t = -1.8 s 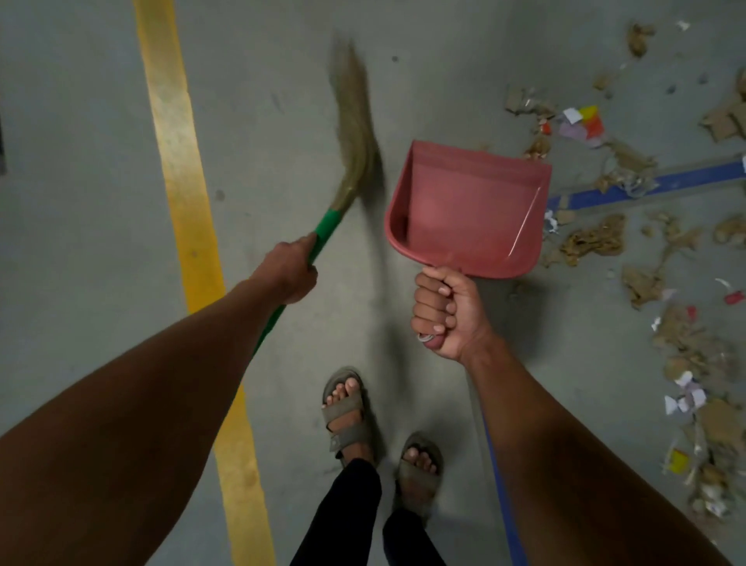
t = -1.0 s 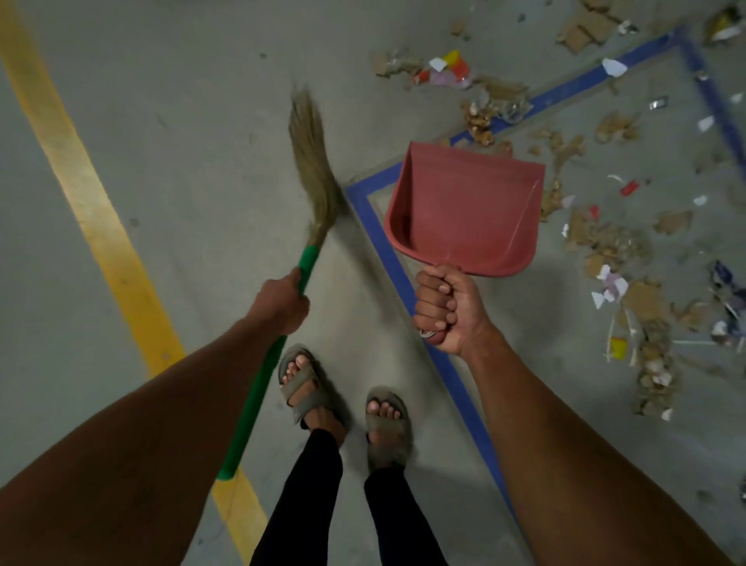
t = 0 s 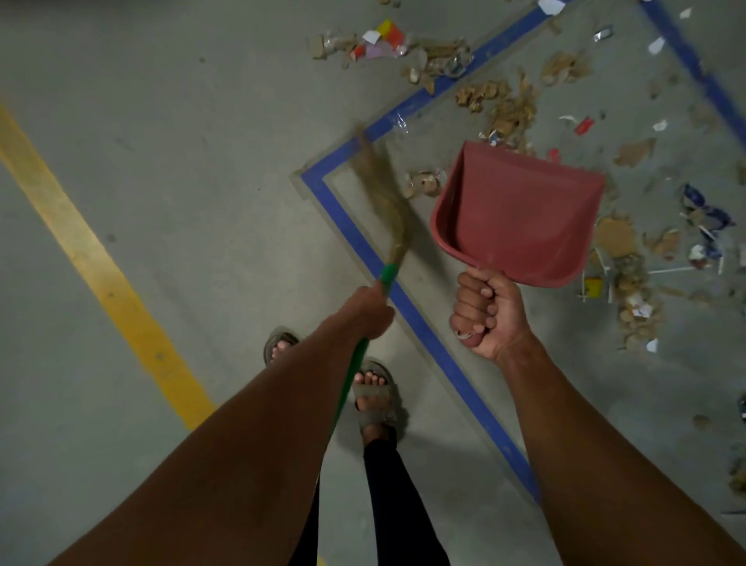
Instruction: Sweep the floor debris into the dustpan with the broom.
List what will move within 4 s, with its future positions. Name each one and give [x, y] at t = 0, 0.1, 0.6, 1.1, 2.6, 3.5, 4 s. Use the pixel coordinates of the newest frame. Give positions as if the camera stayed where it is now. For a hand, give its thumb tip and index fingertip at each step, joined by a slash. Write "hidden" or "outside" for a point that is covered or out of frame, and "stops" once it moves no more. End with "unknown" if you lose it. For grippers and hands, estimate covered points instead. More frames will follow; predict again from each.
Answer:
grass broom with green handle: [388, 275] [422, 262] [359, 233] [462, 268] [245, 60] [396, 58] [349, 79]
red plastic dustpan: [519, 216] [525, 222] [549, 223] [565, 233] [401, 40] [495, 4] [501, 30]
red and yellow wrapper: [390, 33] [390, 33] [390, 33] [390, 33] [390, 33] outside outside
left hand: [384, 309]/[378, 287] [410, 301]/[409, 275] [359, 287]/[348, 248] [432, 308]/[443, 272] [246, 113]/[238, 81] [356, 94]/[376, 63] [328, 110]/[335, 88]
right hand: [464, 273]/[486, 292] [471, 280]/[492, 298] [486, 278]/[507, 299] [503, 284]/[523, 304] [355, 110]/[373, 123] [442, 56]/[455, 71] [446, 80]/[458, 89]

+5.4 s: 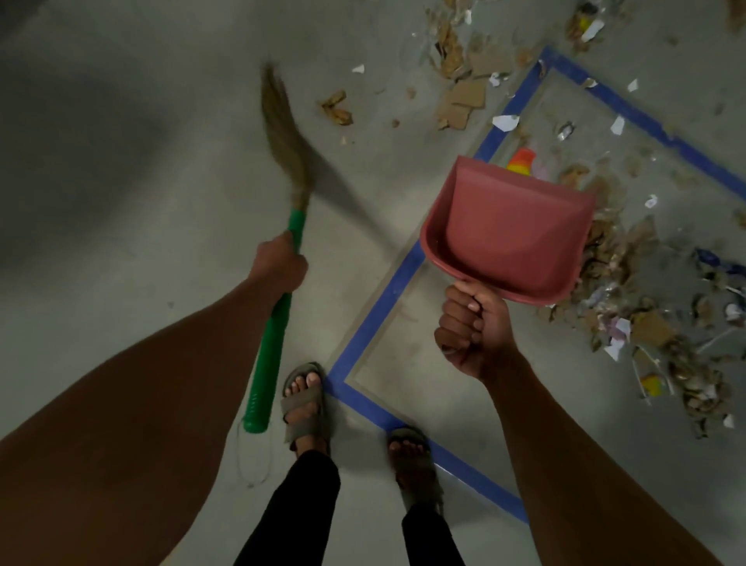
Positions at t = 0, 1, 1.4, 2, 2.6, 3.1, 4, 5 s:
grass broom with green handle: [296, 224] [251, 204] [394, 262] [248, 178] [371, 217] [243, 133] [367, 77] [421, 106]
red plastic dustpan: [508, 231] [457, 208] [475, 211] [452, 184] [453, 159] [430, 103] [527, 80] [521, 63]
left hand: [292, 258]/[292, 245] [252, 241]/[248, 220] [358, 284]/[379, 254] [256, 225]/[242, 196] [344, 245]/[363, 208] [260, 172]/[249, 160] [334, 135]/[346, 84] [387, 135]/[418, 95]
right hand: [451, 287]/[471, 308] [400, 257]/[418, 278] [415, 260]/[431, 282] [395, 239]/[413, 259] [396, 219]/[413, 237] [378, 166]/[397, 182] [467, 135]/[488, 151] [463, 114]/[481, 137]

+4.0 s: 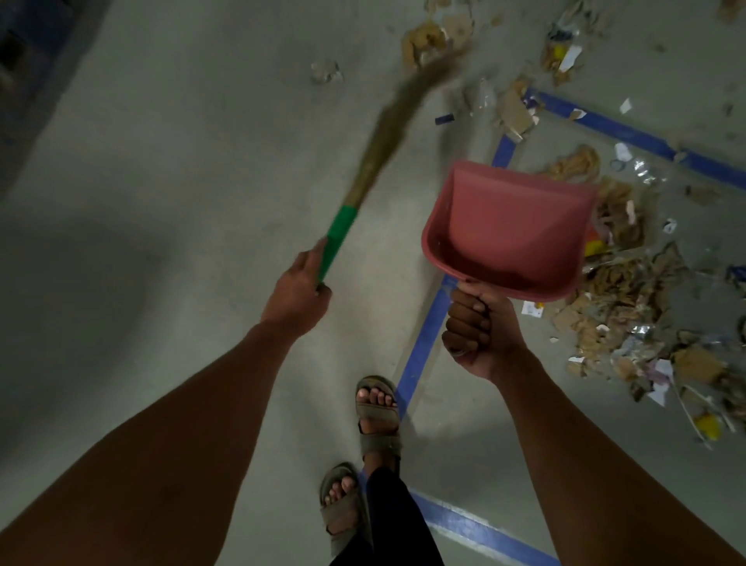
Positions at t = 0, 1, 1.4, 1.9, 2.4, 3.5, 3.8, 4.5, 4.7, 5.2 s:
grass broom with green handle: [342, 223] [403, 236] [274, 177] [400, 226] [222, 92] [254, 58] [298, 78] outside outside [338, 8]
red plastic dustpan: [509, 231] [499, 208] [478, 169] [463, 156] [391, 95] [411, 57] [422, 37] outside outside outside
left hand: [319, 286]/[321, 235] [373, 271]/[397, 225] [286, 225]/[271, 202] [367, 240]/[399, 213] [229, 148]/[212, 112] [232, 112]/[233, 64] [273, 116]/[284, 87] outside outside [291, 19]/outside
right hand: [456, 289]/[481, 308] [447, 267]/[471, 286] [424, 232]/[450, 252] [410, 213]/[427, 233] [345, 157]/[362, 172] [355, 111]/[372, 134] [368, 91]/[384, 111] [411, 11]/[428, 18] outside/[417, 4] [385, 6]/[392, 9]

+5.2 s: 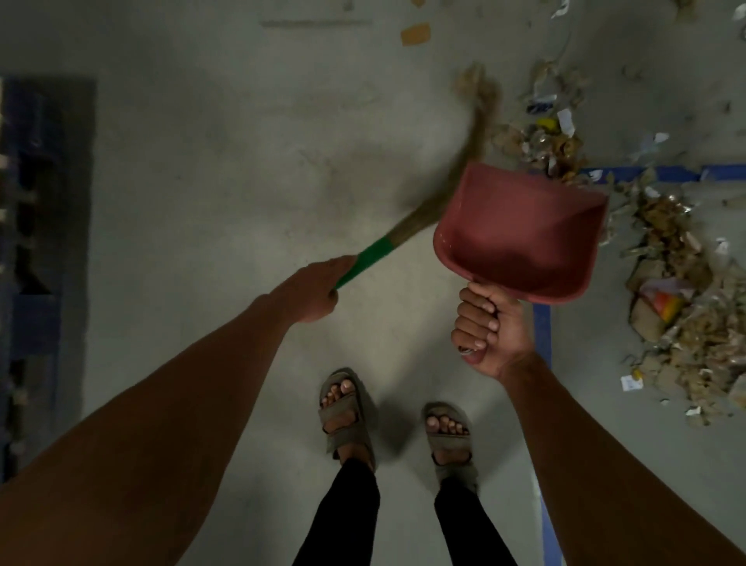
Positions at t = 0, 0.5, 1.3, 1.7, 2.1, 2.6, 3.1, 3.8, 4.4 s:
grass broom with green handle: [374, 252] [309, 204] [446, 222] [327, 191] [461, 238] [312, 94] [352, 115] [441, 25] [357, 41]
red plastic dustpan: [521, 233] [519, 211] [623, 288] [596, 244] [585, 226] [561, 140] [567, 95] [647, 8] outside
left hand: [333, 286]/[351, 248] [302, 254]/[290, 217] [397, 271]/[417, 227] [333, 232]/[317, 210] [421, 260]/[450, 234] [294, 156]/[289, 111] [341, 154]/[339, 128] [391, 79]/[416, 31] [336, 83]/[341, 57]
right hand: [466, 290]/[488, 309] [451, 269]/[475, 293] [535, 330]/[558, 358] [516, 297]/[540, 322] [507, 276]/[530, 298] [476, 208]/[499, 229] [493, 161]/[516, 176] [560, 80]/[584, 96] [476, 36]/[495, 39]

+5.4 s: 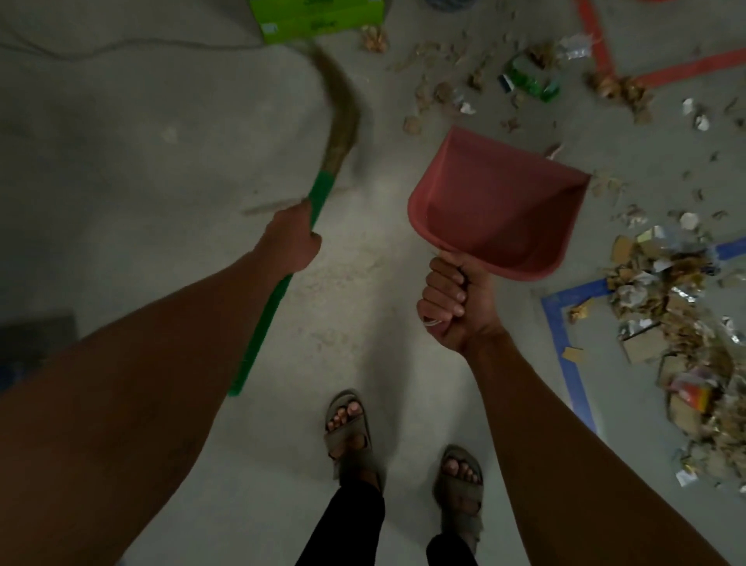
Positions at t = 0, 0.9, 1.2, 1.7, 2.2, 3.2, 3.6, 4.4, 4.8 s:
grass broom with green handle: [319, 191] [362, 229] [446, 264] [376, 137] [495, 155] [526, 91] outside outside [515, 20]
red plastic dustpan: [499, 205] [571, 223] [588, 238] [621, 205] [678, 152] [721, 116] [702, 34] outside [681, 1]
shiny green wrapper: [532, 82] [532, 82] [532, 82] [532, 82] [564, 76] [728, 21] [728, 21] outside outside
left hand: [314, 235]/[310, 208] [352, 267]/[345, 237] [400, 296]/[425, 257] [374, 180]/[361, 148] [463, 185]/[477, 152] [486, 119]/[504, 84] [469, 36]/outside [445, 29]/[440, 11] [461, 44]/[486, 14]
right hand: [435, 259]/[457, 281] [495, 268]/[515, 293] [509, 281]/[528, 309] [542, 251]/[562, 275] [598, 197]/[621, 214] [632, 160]/[655, 177] [606, 81]/[626, 98] [570, 43]/[588, 58] [587, 50]/[605, 64]

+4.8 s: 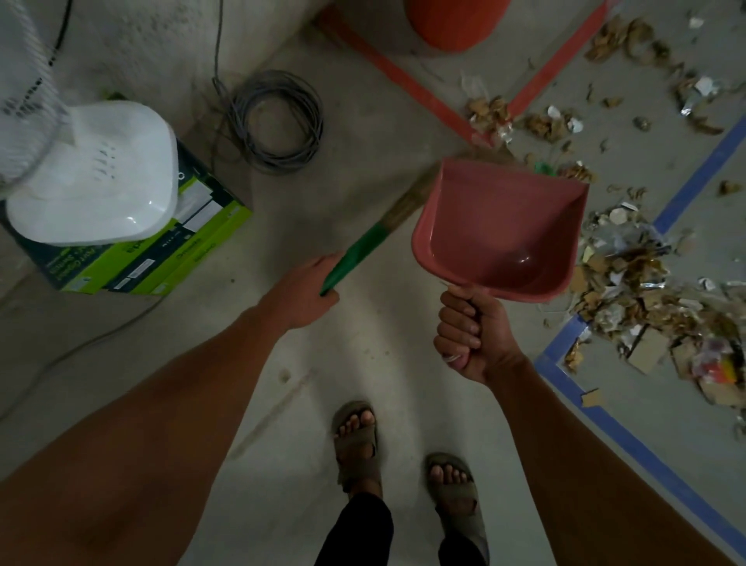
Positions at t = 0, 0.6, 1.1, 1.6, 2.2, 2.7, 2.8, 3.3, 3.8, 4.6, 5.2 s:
grass broom with green handle: [367, 242] [389, 240] [337, 166] [461, 168] [375, 126] [561, 133] [561, 122] [545, 176] [605, 117] [542, 116] [554, 114]
red plastic dustpan: [501, 231] [515, 218] [547, 178] [616, 148] [624, 127] [684, 157] [698, 159] [745, 171] outside outside outside
shiny green wrapper: [543, 169] hidden hidden hidden hidden hidden hidden [743, 80] [743, 80] [689, 96] outside
left hand: [334, 292]/[339, 248] [361, 283]/[367, 246] [345, 204]/[330, 183] [431, 206]/[440, 170] [381, 161]/[369, 151] [540, 168]/[546, 135] [532, 163]/[537, 127] [544, 200]/[530, 196] [578, 130]/[582, 113] [532, 113]/[525, 106] [540, 101]/[550, 106]
right hand: [447, 294]/[470, 315] [454, 280]/[477, 300] [478, 240]/[503, 260] [544, 209]/[570, 227] [555, 183]/[578, 201] [604, 208]/[628, 229] [616, 208]/[640, 230] [653, 212]/[672, 240] [674, 185]/[689, 209] [670, 201]/[675, 228] [683, 175]/[689, 200]

